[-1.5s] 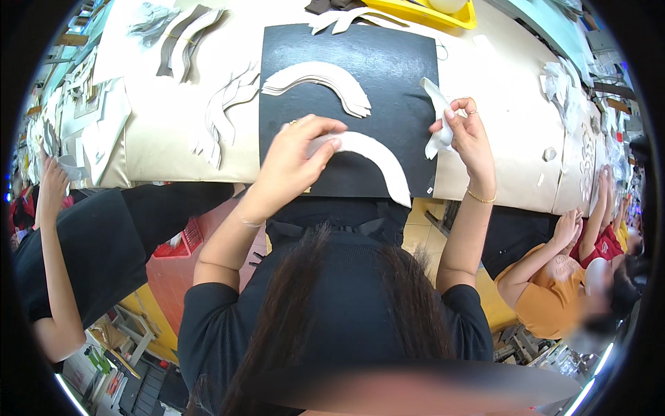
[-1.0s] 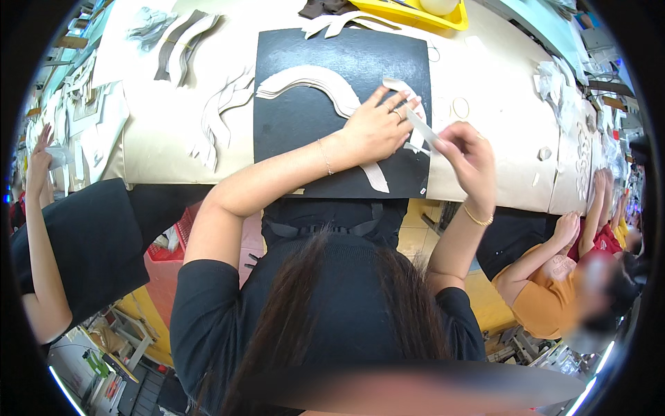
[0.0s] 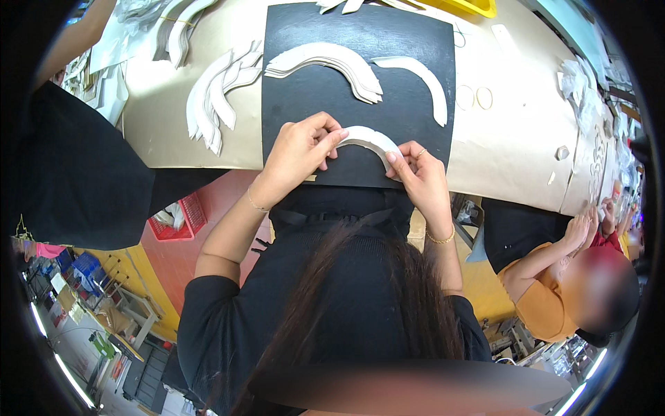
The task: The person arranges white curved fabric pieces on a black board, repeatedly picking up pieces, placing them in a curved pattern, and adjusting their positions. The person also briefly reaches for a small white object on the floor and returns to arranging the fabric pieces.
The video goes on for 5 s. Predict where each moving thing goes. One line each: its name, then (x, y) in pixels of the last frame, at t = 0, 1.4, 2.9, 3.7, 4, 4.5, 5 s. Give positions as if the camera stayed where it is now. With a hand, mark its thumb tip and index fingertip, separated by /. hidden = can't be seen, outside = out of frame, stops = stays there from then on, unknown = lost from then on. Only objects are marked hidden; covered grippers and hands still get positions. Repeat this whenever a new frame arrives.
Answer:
white curved fabric piece: (365, 133) (360, 135) (363, 136) (366, 136) (370, 144) (252, 92) hidden
thin white curved strip: (365, 139) (360, 140) (367, 141) (366, 140) (369, 147) (253, 94) hidden
left hand: (346, 134)/(337, 140) (324, 140)/(314, 150) (369, 199)/(403, 173) (348, 154)/(352, 123) (357, 148)/(358, 129) (234, 113)/(231, 102) (306, 58)/(300, 40)
right hand: (386, 152)/(390, 159) (390, 161)/(399, 169) (410, 155)/(424, 149) (376, 146)/(397, 132) (413, 117)/(433, 102) (426, 77)/(430, 71) (432, 114)/(439, 109)

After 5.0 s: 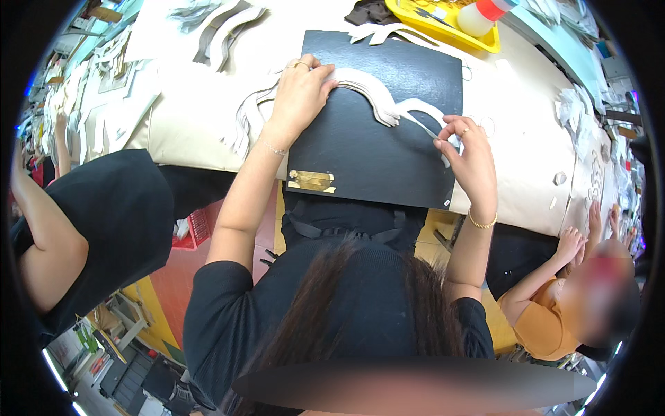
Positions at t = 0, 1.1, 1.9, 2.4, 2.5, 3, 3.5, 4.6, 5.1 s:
stack of white curved fabric pieces: (359, 80) (338, 88) (347, 87) stops
white curved fabric piece: hidden (355, 163) (418, 170) (418, 170) (418, 170) (418, 170) (418, 170) (383, 157) (380, 157)
thin white curved strip: (433, 114) (454, 129) (458, 139) (460, 151) (465, 146) (497, 158) (401, 176) (383, 163) (381, 163)
thin white curved strip: hidden hidden hidden (439, 124) (443, 124) (439, 137) (424, 121) stops
left hand: (334, 82)/(330, 65) (352, 161)/(354, 164) (389, 132)/(388, 92) (415, 149)/(438, 116) (415, 152)/(440, 118) (405, 139)/(440, 123) (380, 176)/(374, 155) (363, 171)/(349, 188) (359, 173)/(341, 188)
right hand: (441, 140)/(447, 135) (465, 121)/(453, 116) (465, 129)/(455, 126) (471, 134)/(460, 125) (480, 134)/(469, 127) (509, 150)/(506, 148) (409, 171)/(407, 172) (398, 159)/(407, 166) (398, 159)/(408, 166)

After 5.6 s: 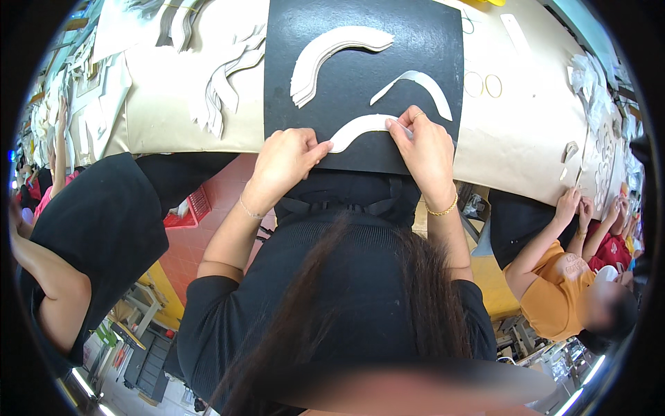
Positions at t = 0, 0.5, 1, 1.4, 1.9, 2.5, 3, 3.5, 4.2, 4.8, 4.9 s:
stack of white curved fabric pieces: (327, 43) (327, 43) (327, 43) (327, 43) (327, 43) (327, 43) (327, 43) (335, 42) (340, 59) stops
white curved fabric piece: (367, 122) (377, 121) (379, 121) (378, 122) (384, 124) (392, 129) (290, 73) hidden hidden hidden hidden
thin white curved strip: (369, 126) (378, 124) (379, 126) (378, 125) (383, 127) (395, 131) (296, 74) hidden hidden hidden hidden
white curved fabric piece: hidden hidden hidden hidden hidden hidden hidden hidden (385, 131) (347, 122) (347, 123)
thin white curved strip: (421, 79) (421, 79) (421, 79) (421, 79) (413, 77) (439, 74) (436, 81) (445, 85) (501, 126) (364, 118) (363, 118)
left hand: (328, 146)/(312, 152) (387, 179)/(409, 141) (378, 172)/(411, 140) (382, 171)/(422, 149) (376, 145)/(374, 114) (377, 138)/(381, 121) (281, 88)/(278, 77) (318, 64)/(307, 48) (380, 133)/(387, 118) (319, 161)/(321, 138) (321, 163)/(324, 138)
right hand: (389, 121)/(404, 126) (409, 135)/(418, 130) (419, 145)/(426, 141) (450, 130)/(459, 130) (422, 81)/(426, 69) (444, 77)/(443, 82) (437, 76)/(439, 79) (443, 75)/(444, 80) (510, 114)/(503, 112) (357, 114)/(367, 117) (355, 114)/(365, 118)

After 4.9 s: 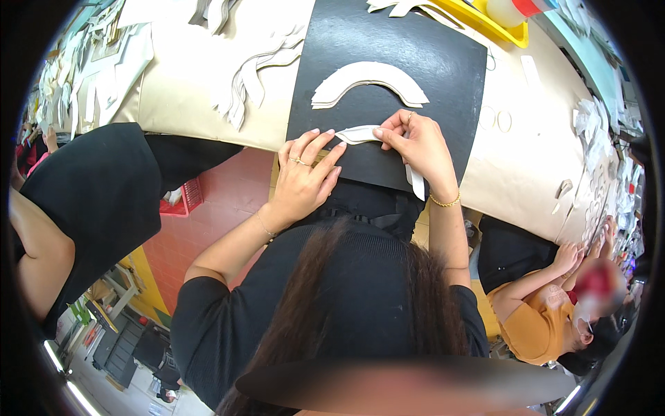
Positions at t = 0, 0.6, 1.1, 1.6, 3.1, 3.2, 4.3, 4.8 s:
white curved fabric piece: (366, 136) (366, 136) (378, 132) (381, 134) (396, 148) (395, 150) hidden hidden
thin white curved strip: (382, 134) (378, 133) (388, 139) (389, 139) (394, 150) (393, 152) hidden hidden
thin white curved strip: hidden hidden hidden hidden hidden hidden (387, 83) (418, 105)
left hand: (334, 171)/(342, 147) (337, 170)/(349, 144) (346, 171)/(358, 142) (358, 167)/(375, 137) (384, 154)/(391, 133) (383, 155)/(388, 136) (381, 92)/(389, 77) (387, 127)/(412, 110)
right hand: (376, 129)/(384, 134) (375, 130)/(384, 135) (407, 150)/(413, 140) (406, 147)/(411, 141) (456, 139)/(458, 135) (457, 101)/(459, 96) (390, 134)/(395, 117) (405, 128)/(405, 124)

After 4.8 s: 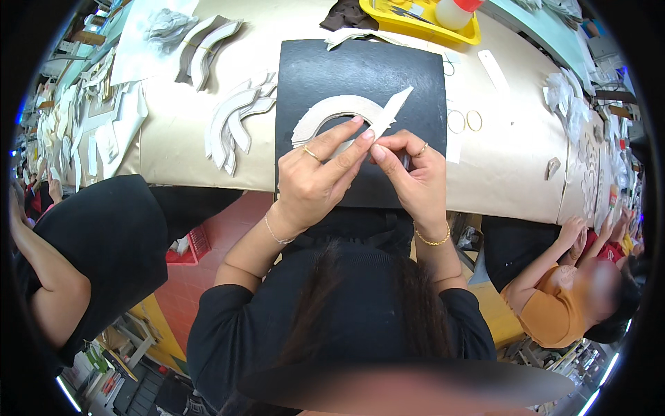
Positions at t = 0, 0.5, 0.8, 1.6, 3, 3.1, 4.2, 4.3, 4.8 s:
white curved fabric piece: hidden hidden hidden hidden hidden hidden hidden (350, 125) (380, 194)
thin white curved strip: (378, 127) (378, 137) (376, 153) (301, 125) (433, 92) (432, 91) (430, 93) (435, 99) (464, 104)
left hand: (356, 152)/(371, 132) (354, 157)/(372, 142) (360, 172)/(367, 149) (280, 114)/(288, 112) (326, 104)/(320, 91) (330, 109)/(323, 100) (331, 120)/(331, 110) (330, 147)/(331, 137) (371, 200)/(379, 185)
right hand: (371, 150)/(370, 146) (372, 157)/(372, 156) (371, 167)/(369, 163) (524, 188)/(515, 190) (434, 96)/(439, 87) (428, 97)/(434, 86) (431, 97)/(435, 95) (434, 95)/(440, 92) (462, 93)/(463, 95)

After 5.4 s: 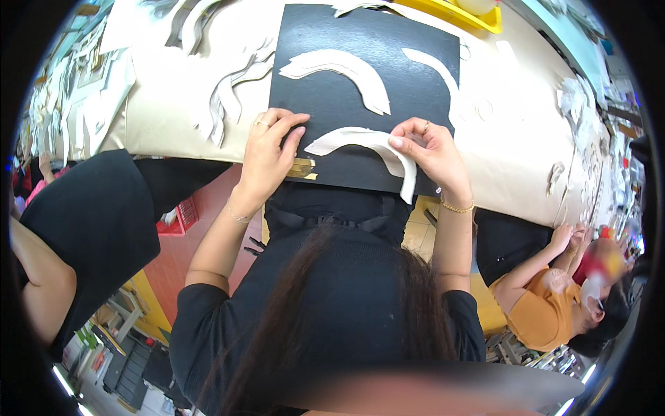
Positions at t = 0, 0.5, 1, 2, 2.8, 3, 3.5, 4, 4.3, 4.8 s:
thin white curved strip: (382, 144) (366, 138) (363, 138) (369, 139) (367, 137) (367, 138) (367, 139) (378, 144) (376, 142) (458, 137)
left hand: (300, 132)/(306, 121) (314, 185)/(317, 162) (328, 189)/(324, 156) (341, 189)/(336, 148) (369, 184)/(375, 148) (370, 184)/(375, 149) (373, 183)/(389, 153) (358, 151)/(364, 125) (346, 147)/(350, 142) (346, 144)/(349, 127)
right hand: (389, 137)/(390, 138) (351, 135)/(361, 134) (350, 134)/(362, 133) (384, 139)/(390, 139) (383, 143)/(393, 138) (399, 164)/(406, 158) (400, 168)/(405, 165) (421, 182)/(430, 178) (381, 155)/(385, 137) (460, 152)/(457, 148)

